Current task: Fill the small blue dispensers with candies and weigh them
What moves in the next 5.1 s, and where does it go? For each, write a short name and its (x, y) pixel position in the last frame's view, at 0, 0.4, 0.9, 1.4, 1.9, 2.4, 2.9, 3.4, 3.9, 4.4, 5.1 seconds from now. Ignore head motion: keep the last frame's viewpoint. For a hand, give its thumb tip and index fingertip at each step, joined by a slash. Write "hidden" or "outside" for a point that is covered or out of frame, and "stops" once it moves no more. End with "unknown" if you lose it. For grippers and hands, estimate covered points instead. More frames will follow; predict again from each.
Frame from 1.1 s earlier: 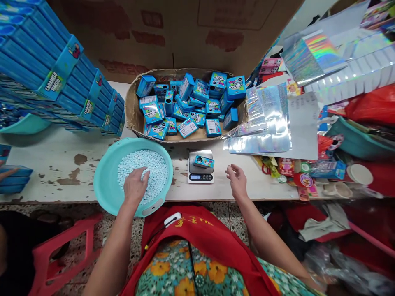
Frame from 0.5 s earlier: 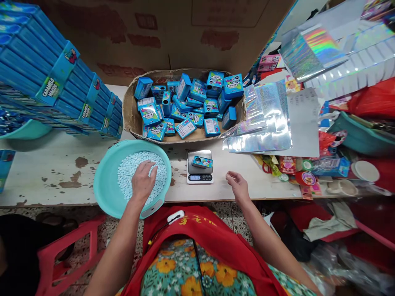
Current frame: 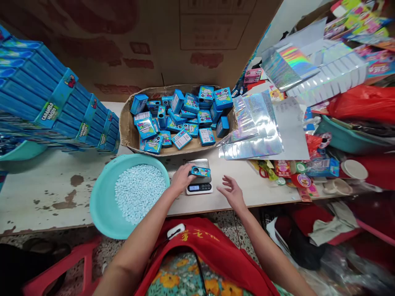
small blue candy dispenser: (199, 171) (177, 180) (155, 182) (98, 184) (60, 194) stops
small blue candy dispenser: (146, 128) (146, 128) (146, 128) (146, 128) (142, 130) (156, 185) (165, 179) (153, 194) (140, 200) (137, 196) (140, 191)
handful of pale blue candies: hidden hidden hidden hidden hidden hidden hidden (113, 207) (104, 211) (103, 209) (114, 201)
left hand: (195, 177)/(196, 167) (143, 177)/(158, 168) (114, 185)/(130, 182) (91, 189)/(82, 182) (59, 191)/(39, 196) (141, 196)/(133, 195) (152, 196)/(150, 194) (107, 194)/(114, 196) (91, 195)/(101, 199) (90, 191)/(100, 195) (109, 185)/(115, 190)
right hand: (217, 186)/(223, 176) (172, 189)/(175, 178) (150, 194)/(154, 184) (135, 146)/(143, 130) (134, 135)/(143, 114) (147, 199)/(156, 171) (160, 183)/(158, 167) (144, 208)/(144, 193) (127, 216)/(128, 203) (124, 211)/(125, 198) (129, 204)/(131, 192)

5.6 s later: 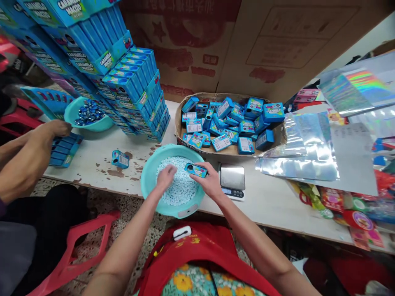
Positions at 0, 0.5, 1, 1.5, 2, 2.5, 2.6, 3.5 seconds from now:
small blue candy dispenser: (196, 170) (197, 170) (184, 177) (183, 174) (185, 174) (188, 174) (188, 174) (242, 168)
handful of pale blue candies: hidden hidden (166, 176) (171, 166) (176, 166) (180, 167) (182, 168) hidden
left hand: (179, 167)/(177, 168) (186, 197)/(184, 194) (167, 166)/(168, 170) (165, 152)/(169, 161) (170, 150)/(174, 159) (173, 151)/(178, 157) (175, 153)/(178, 158) (209, 140)/(200, 135)
right hand: (191, 175)/(194, 166) (193, 172)/(198, 166) (180, 182)/(181, 174) (178, 179)/(180, 171) (181, 177)/(182, 168) (184, 177)/(185, 168) (184, 177)/(186, 169) (240, 168)/(245, 163)

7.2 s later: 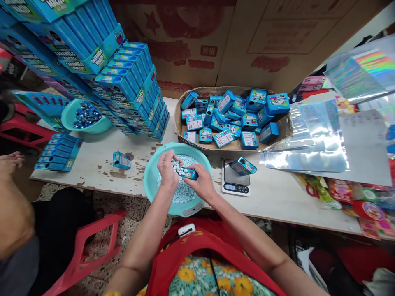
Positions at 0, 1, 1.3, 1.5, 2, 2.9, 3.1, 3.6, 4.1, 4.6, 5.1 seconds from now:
small blue candy dispenser: (188, 173) (188, 171) (190, 170) (191, 169) (200, 164) (186, 183) (187, 182) (186, 177) (186, 176) (188, 177) (272, 199)
left hand: (173, 152)/(174, 158) (171, 147)/(178, 158) (177, 146)/(182, 157) (169, 147)/(174, 157) (202, 190)/(201, 188) (168, 165)/(171, 167) (170, 159)/(169, 161) (172, 154)/(174, 161) (173, 156)/(176, 164) (168, 154)/(172, 162) (185, 192)/(183, 188)
right hand: (184, 178)/(185, 170) (183, 175)/(185, 166) (184, 174)/(186, 165) (188, 174)/(191, 165) (198, 166)/(202, 160) (183, 186)/(184, 178) (183, 184)/(184, 176) (184, 181)/(185, 173) (184, 181)/(185, 172) (187, 184)/(190, 175) (271, 202)/(277, 195)

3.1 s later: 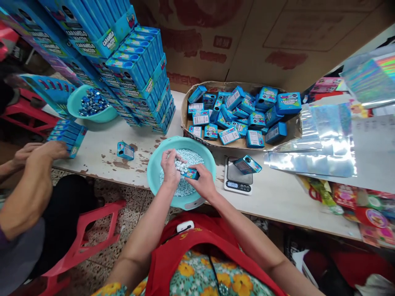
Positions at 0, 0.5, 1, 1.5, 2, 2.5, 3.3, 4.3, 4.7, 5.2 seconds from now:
small blue candy dispenser: (191, 173) (189, 169) (189, 167) (191, 168) (272, 196) (219, 177) (199, 172) (248, 161) (236, 167) (244, 165)
left hand: (176, 148)/(174, 151) (179, 143)/(179, 151) (180, 145)/(182, 154) (175, 143)/(178, 152) (187, 184)/(185, 180) (182, 159)/(181, 165) (183, 139)/(185, 152) (206, 165)/(201, 166) (235, 160)/(240, 162) (246, 158)/(252, 160)
right hand: (187, 175)/(188, 167) (188, 172)/(189, 164) (188, 172)/(190, 163) (192, 175)/(195, 166) (275, 198)/(281, 191) (223, 182)/(227, 173) (203, 177)/(207, 167) (253, 164)/(259, 158) (241, 169)/(244, 161) (252, 167)/(255, 161)

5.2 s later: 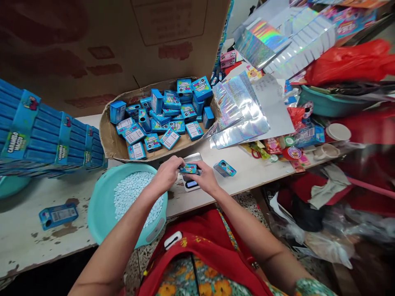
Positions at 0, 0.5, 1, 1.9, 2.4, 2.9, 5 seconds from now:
small blue candy dispenser: (188, 169) (194, 165) (194, 165) (194, 165) (184, 169) (141, 191) (74, 195)
left hand: (177, 168)/(184, 167) (152, 189)/(153, 188) (150, 196)/(152, 193) (153, 193)/(154, 192) (152, 181)/(157, 180) (115, 195)/(122, 188) (78, 198)/(65, 193)
right hand: (187, 173)/(188, 165) (206, 177)/(210, 167) (210, 196)/(212, 192) (211, 195)/(212, 191) (180, 175)/(182, 165) (130, 203)/(129, 190) (222, 175)/(234, 168)

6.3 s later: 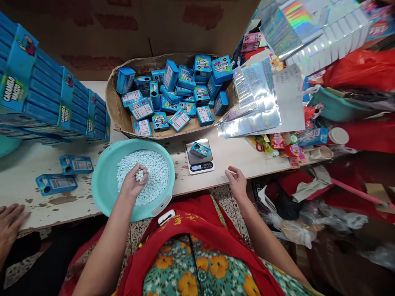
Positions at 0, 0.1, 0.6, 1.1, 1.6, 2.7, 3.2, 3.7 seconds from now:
small blue candy dispenser: (200, 150) (200, 150) (200, 150) (190, 147) (150, 174) (203, 148) stops
handful of pale blue candies: (139, 175) (135, 175) (142, 183) (127, 181) (122, 179) hidden hidden hidden
left hand: (140, 163)/(142, 168) (133, 162)/(138, 166) (138, 170)/(138, 175) (125, 167)/(127, 176) (105, 163)/(117, 172) (143, 180)/(141, 176) (151, 177)/(151, 174) (154, 175)/(154, 172)
right hand: (226, 171)/(229, 167) (227, 171)/(230, 168) (223, 171)/(226, 167) (183, 158)/(188, 147) (140, 186)/(141, 173) (220, 153)/(224, 146) (224, 167)/(226, 164) (225, 167)/(227, 164)

